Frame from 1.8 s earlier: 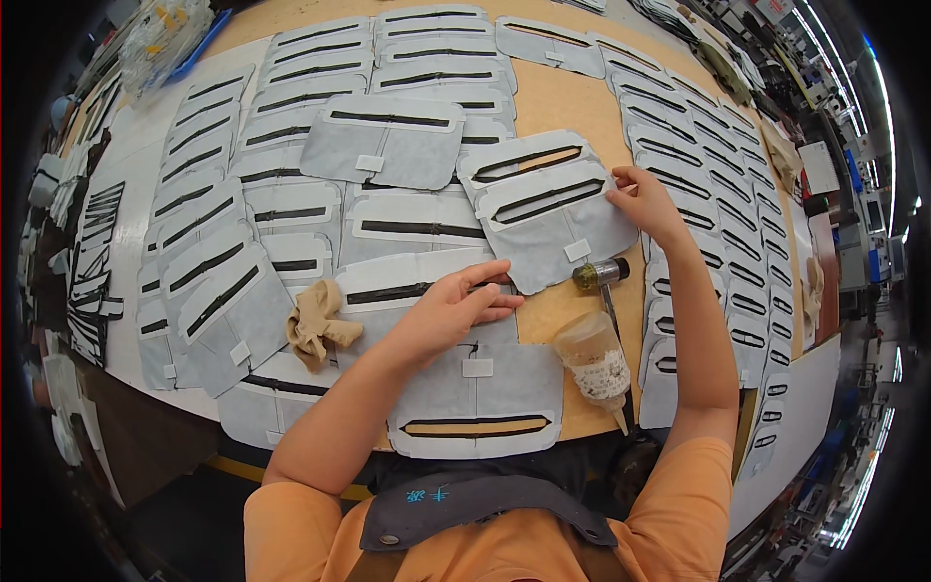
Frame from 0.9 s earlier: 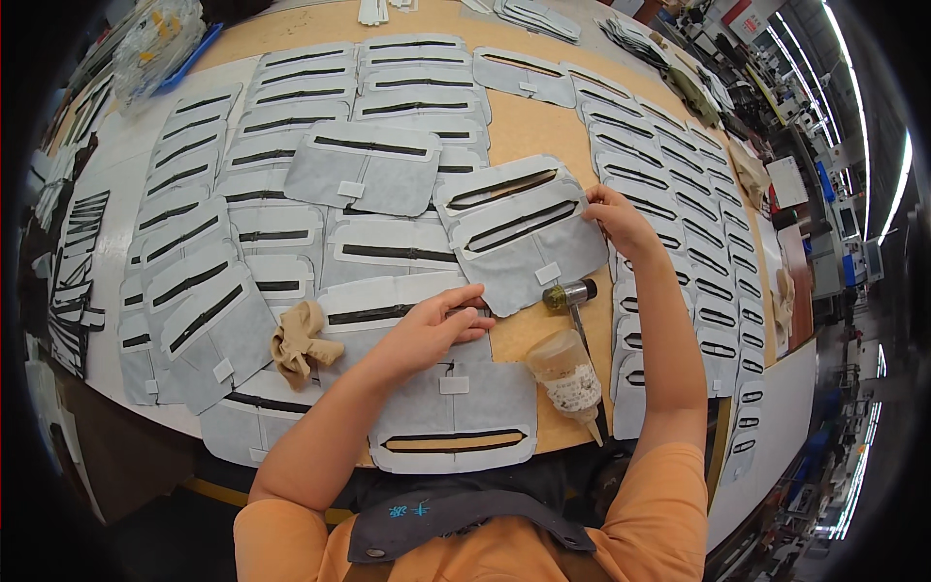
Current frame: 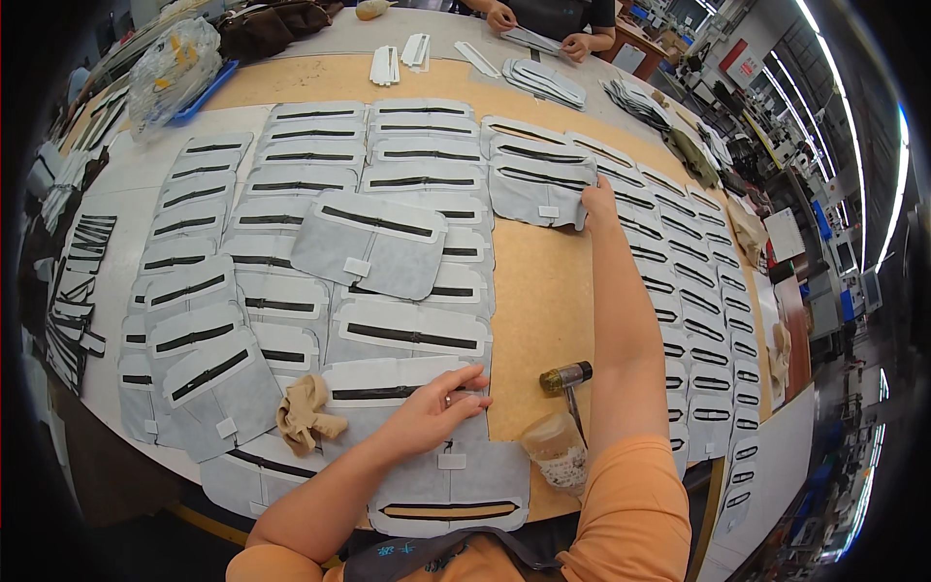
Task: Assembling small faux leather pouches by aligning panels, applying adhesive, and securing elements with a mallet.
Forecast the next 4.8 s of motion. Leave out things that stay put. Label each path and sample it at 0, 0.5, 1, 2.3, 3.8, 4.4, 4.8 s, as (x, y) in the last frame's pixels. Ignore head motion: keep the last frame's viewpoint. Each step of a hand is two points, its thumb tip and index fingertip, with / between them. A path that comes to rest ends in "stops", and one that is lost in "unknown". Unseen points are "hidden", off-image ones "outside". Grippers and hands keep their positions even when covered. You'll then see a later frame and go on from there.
translucent glue bottle: (556, 453) (556, 453) (574, 450) (683, 443) (680, 477) (697, 438) (686, 483)
left hand: (472, 401)/(480, 368) (465, 382)/(482, 350) (458, 493)/(464, 482) (449, 508)/(456, 490) (480, 509)/(489, 491) (482, 500)/(479, 496) (490, 501)/(489, 497)
right hand: (579, 194)/(583, 169) (593, 299)/(590, 282) (562, 429)/(579, 370) (672, 436)/(709, 399) (583, 470)/(586, 453) (699, 448)/(689, 442) (689, 509)/(677, 451)

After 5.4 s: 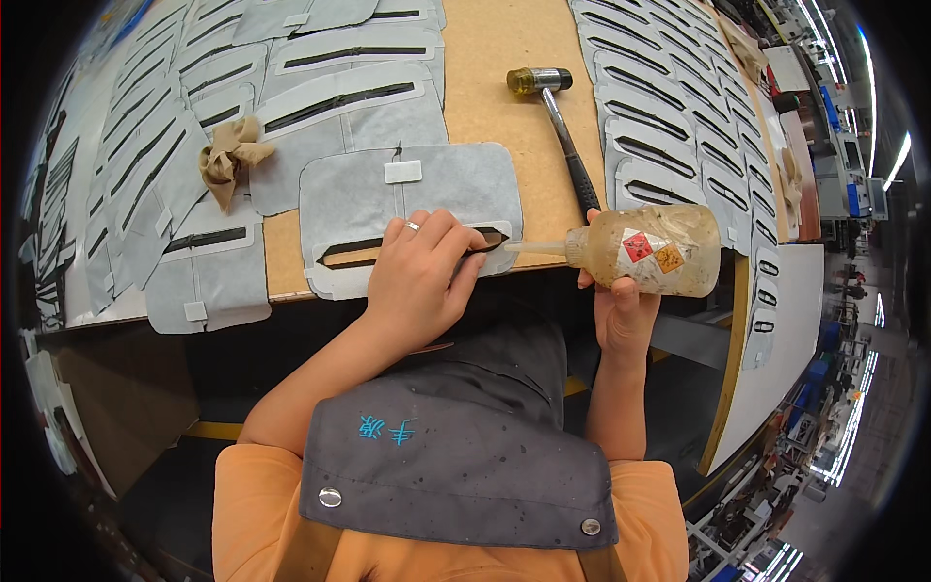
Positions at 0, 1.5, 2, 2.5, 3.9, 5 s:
grey slotted pouch panel: (410, 218) (410, 218) (410, 218) (410, 218) (370, 219) hidden
translucent glue bottle: (644, 250) (672, 243) (649, 208) (632, 212) (674, 204) (621, 202)
left hand: (476, 259)/(474, 249) (471, 255)/(469, 246) (477, 257)/(477, 249) (479, 258)/(476, 252) (342, 292)/(341, 267) unknown
right hand: (620, 281)/(630, 210) (728, 271)/(642, 205) (645, 239)/(635, 173) (588, 251)/(615, 194) (700, 223)/(654, 173) (574, 232)/(605, 183)

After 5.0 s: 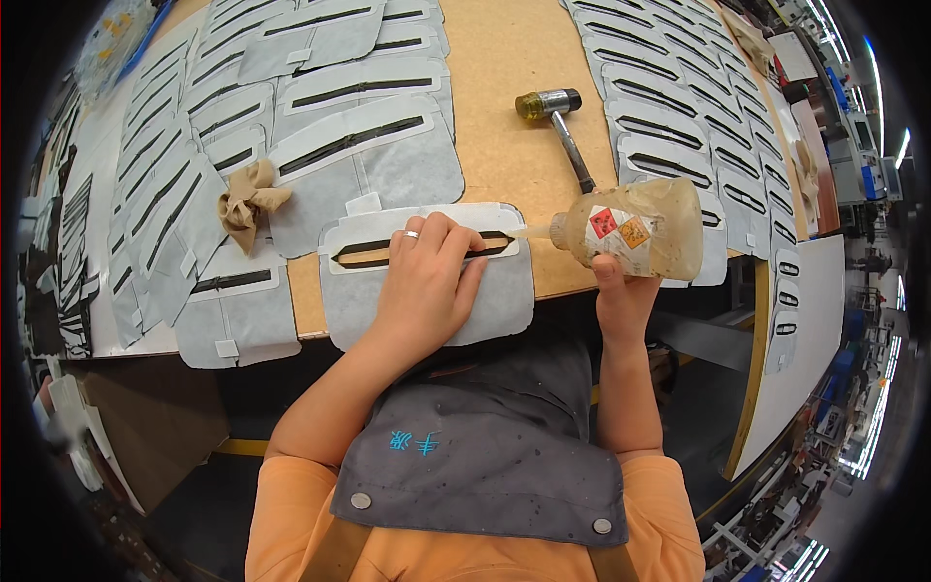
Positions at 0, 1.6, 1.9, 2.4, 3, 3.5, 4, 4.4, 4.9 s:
grey slotted pouch panel: hidden hidden (431, 274) (432, 273) (433, 273) (435, 273) (478, 236) (480, 190) outside
translucent glue bottle: (633, 230) (631, 269) (721, 250) (685, 255) (629, 266) (820, 277) (737, 225) (754, 224) (754, 224)
right hand: (588, 260)/(618, 206) (570, 309)/(641, 216) (757, 275)/(699, 210) (658, 295)/(681, 213) (546, 308)/(642, 206) (829, 306)/(808, 231) (724, 238)/(756, 202) (687, 195)/(714, 149) outside

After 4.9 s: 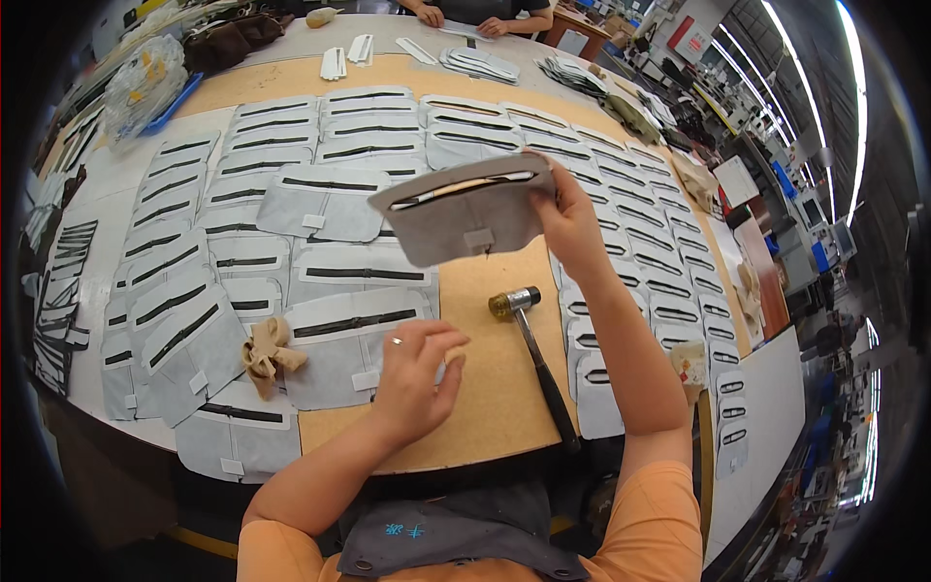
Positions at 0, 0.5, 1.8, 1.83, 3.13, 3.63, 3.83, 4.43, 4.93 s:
grey slotted pouch panel: (465, 208) (494, 175) (489, 181) stops
grey slotted pouch panel: (356, 346) (356, 346) (428, 403) (430, 419) (431, 435) (431, 435) (432, 434) stops
crumpled tan rag: (271, 355) (271, 355) (183, 323) (188, 320) (167, 281) stops
left hand: (449, 358)/(454, 337) (474, 380)/(478, 365) (252, 332)/(234, 300) (274, 342)/(253, 307) (454, 455)/(459, 432) (460, 458)/(466, 431) (466, 460)/(471, 431) (450, 438)/(458, 405) (447, 411)/(457, 400)
right hand: (532, 196)/(523, 163) (543, 170)/(554, 150) (498, 361)/(496, 351) (508, 367)/(506, 358) (474, 411)/(471, 404) (505, 451)/(523, 432) (467, 391)/(474, 371) (497, 378)/(499, 363) (484, 383)/(485, 357)

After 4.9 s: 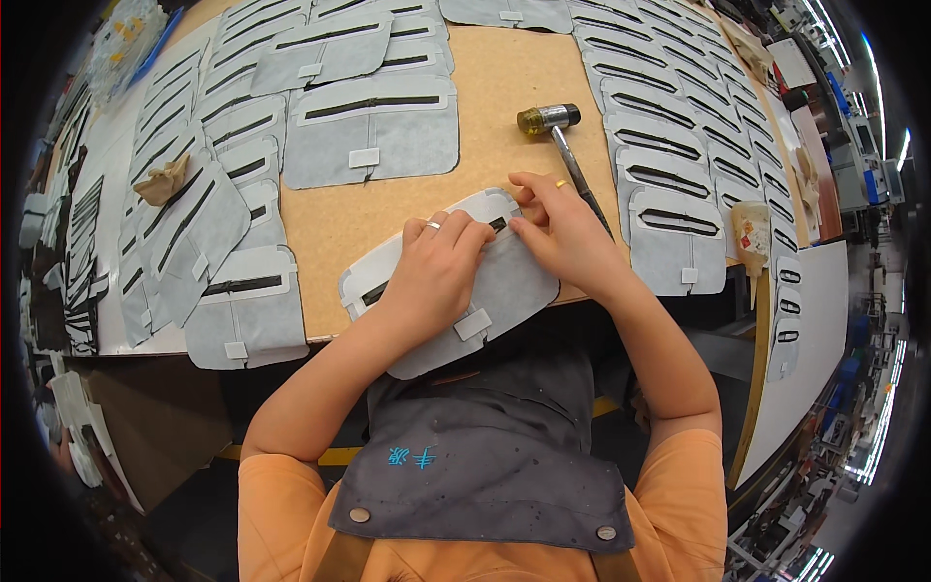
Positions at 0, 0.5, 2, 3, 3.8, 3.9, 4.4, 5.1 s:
left hand: (473, 257)/(484, 241) (474, 270)/(487, 237) (384, 223)/(381, 171) (368, 275)/(362, 266) (367, 263)/(362, 256) (365, 264)/(362, 256) (363, 268)/(360, 251) (359, 302)/(372, 294)
right hand: (516, 221)/(516, 191) (500, 222)/(502, 209) (518, 251)/(515, 233) (416, 315)/(383, 295) (417, 313)/(378, 291) (418, 313)/(376, 289) (419, 316)/(387, 291) (419, 310)/(387, 279)

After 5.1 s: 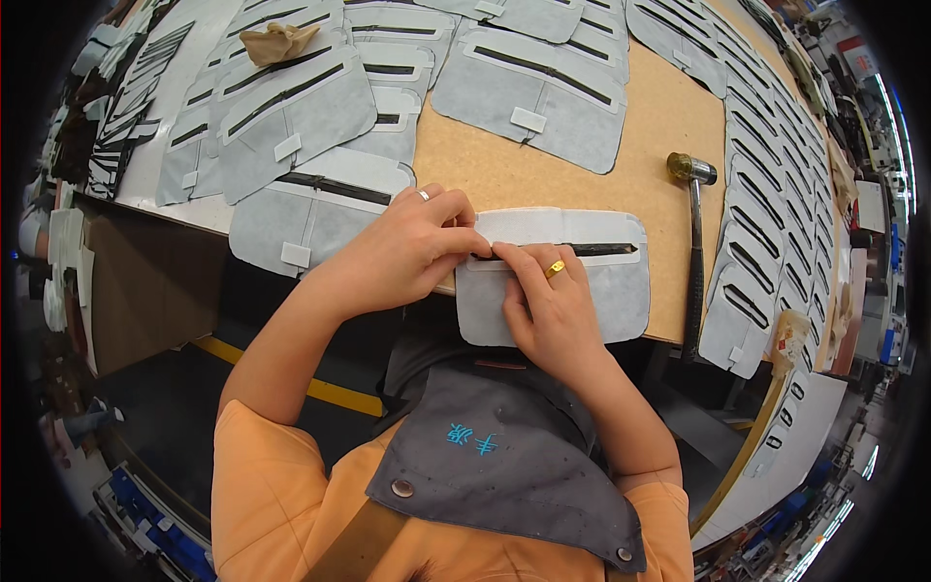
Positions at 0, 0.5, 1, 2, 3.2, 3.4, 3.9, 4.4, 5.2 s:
left hand: (458, 256)/(477, 254) (467, 251)/(482, 243) (446, 251)/(463, 237) (452, 265)/(459, 247) (569, 311)/(586, 286) (565, 302)/(596, 268) (585, 257)/(600, 243) (571, 264)/(601, 257) (544, 265)/(568, 248)
right hand: (514, 288)/(501, 246) (513, 286)/(504, 245) (497, 270)/(493, 255) (508, 295)/(484, 264) (584, 219)/(588, 212) (598, 184)/(609, 170) (631, 263)/(629, 244) (635, 274)/(638, 255) (589, 278)/(591, 253)

